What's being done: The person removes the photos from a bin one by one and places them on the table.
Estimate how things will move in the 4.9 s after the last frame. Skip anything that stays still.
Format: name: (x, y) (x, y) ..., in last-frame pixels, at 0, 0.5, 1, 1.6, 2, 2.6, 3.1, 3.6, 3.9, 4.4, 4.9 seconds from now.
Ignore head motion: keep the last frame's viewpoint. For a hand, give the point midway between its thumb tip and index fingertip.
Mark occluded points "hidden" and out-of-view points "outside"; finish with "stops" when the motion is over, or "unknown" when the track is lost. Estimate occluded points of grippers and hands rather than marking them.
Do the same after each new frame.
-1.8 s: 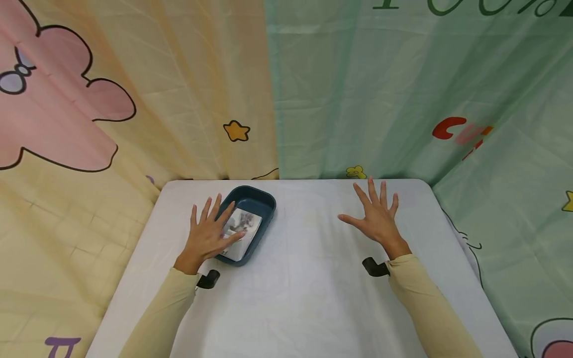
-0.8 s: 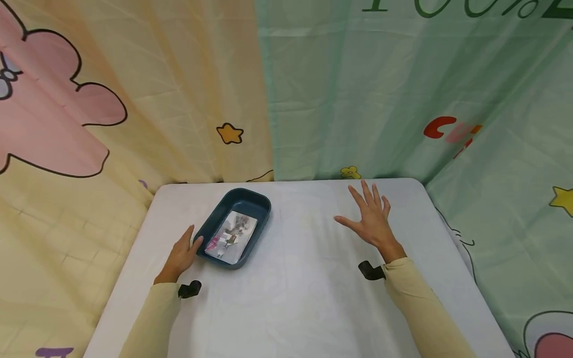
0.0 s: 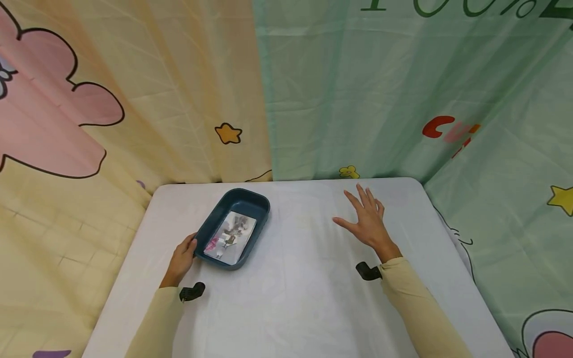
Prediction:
dark teal plastic bin: (232, 229) (235, 229) (243, 231) (252, 233) (259, 234) (268, 236) (274, 238) stops
gray kitten photo with pink flowers: (230, 238) (233, 239) (241, 240) (251, 243) (258, 244) (268, 246) (273, 249) stops
left hand: (193, 236) (196, 240) (206, 246) (220, 252) (227, 253) (238, 258) (245, 263) (245, 263) (247, 259) (252, 260) (252, 257)
right hand: (339, 207) (343, 208) (344, 206) (347, 203) (354, 205) unknown

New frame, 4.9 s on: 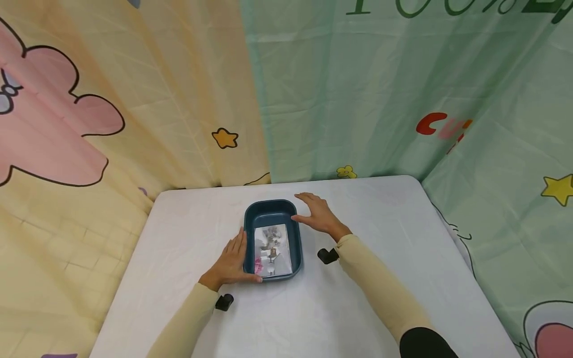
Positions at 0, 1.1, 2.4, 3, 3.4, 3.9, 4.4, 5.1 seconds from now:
gray kitten photo with pink flowers: (272, 250) (272, 250) (271, 249) (270, 250) (278, 244) (290, 224) (316, 212) (320, 220)
right hand: (292, 207) (265, 231) (266, 228) (267, 227) (280, 220) (299, 201) (322, 190) (324, 199)

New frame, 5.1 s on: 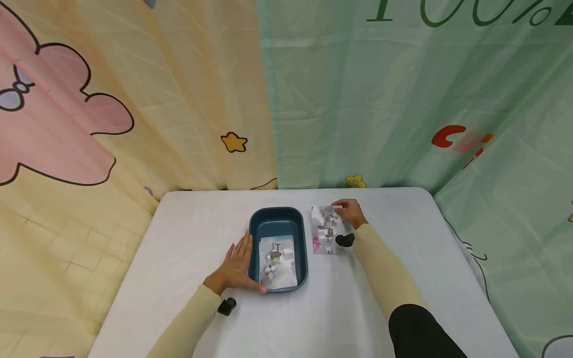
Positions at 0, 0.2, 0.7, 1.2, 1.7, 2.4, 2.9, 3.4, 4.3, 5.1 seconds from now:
white and gray cat photo: (278, 263) (278, 263) (278, 263) (278, 263) (278, 263) (278, 263) (276, 265) (274, 266) (276, 265) (286, 251)
right hand: (333, 207) (334, 209) (333, 208) (315, 211) (289, 224) (269, 239) (270, 246) (269, 247) (274, 244) (289, 229)

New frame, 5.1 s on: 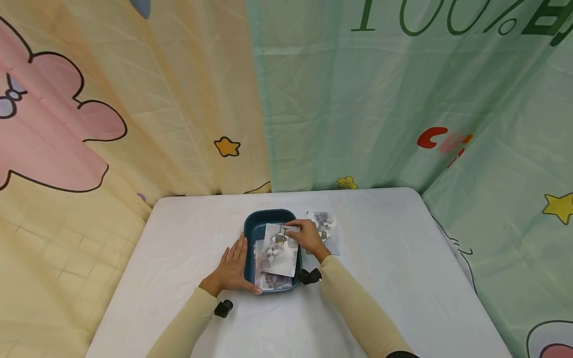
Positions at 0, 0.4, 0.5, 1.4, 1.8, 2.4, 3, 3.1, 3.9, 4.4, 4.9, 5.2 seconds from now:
white and gray cat photo: (280, 250) (293, 240) (296, 239) (345, 230) (359, 233) stops
right hand: (283, 230) (297, 221) (299, 220) (347, 211) (361, 215) (362, 217) (350, 213) (343, 213) (286, 230) (268, 235) (264, 242) (265, 244)

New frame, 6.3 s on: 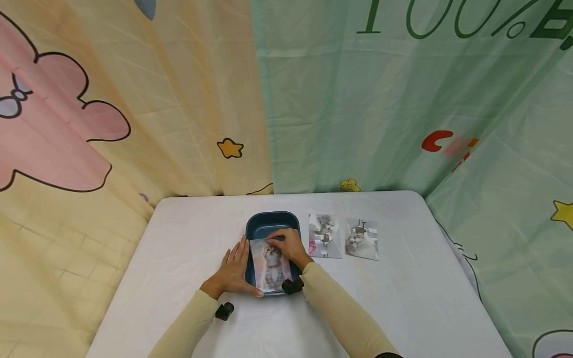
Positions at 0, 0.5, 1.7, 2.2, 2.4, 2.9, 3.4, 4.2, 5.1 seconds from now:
kitten photo with pastel sky: (271, 265) (270, 265) (290, 252) (320, 251) (339, 247) (387, 243) (403, 247) (401, 252) (401, 252)
right hand: (264, 241) (264, 241) (299, 231) (331, 226) (349, 225) (392, 221) (410, 227) (391, 222) (292, 227)

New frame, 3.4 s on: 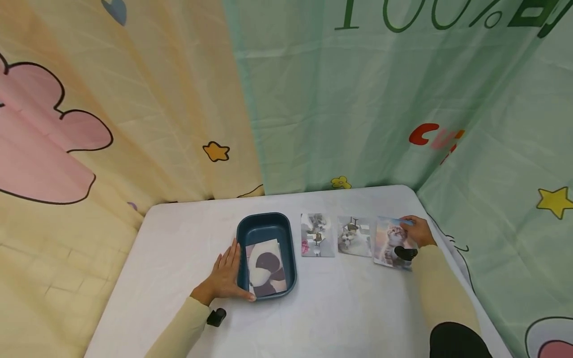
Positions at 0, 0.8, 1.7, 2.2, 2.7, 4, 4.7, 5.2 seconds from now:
mauve photo with round shapes: (266, 267) (266, 267) (266, 267) (266, 267) (264, 268) (264, 268) (268, 263) (281, 256)
right hand: (401, 222) (382, 218) (282, 228) (259, 239) (258, 247) (258, 245) (271, 235) (289, 230)

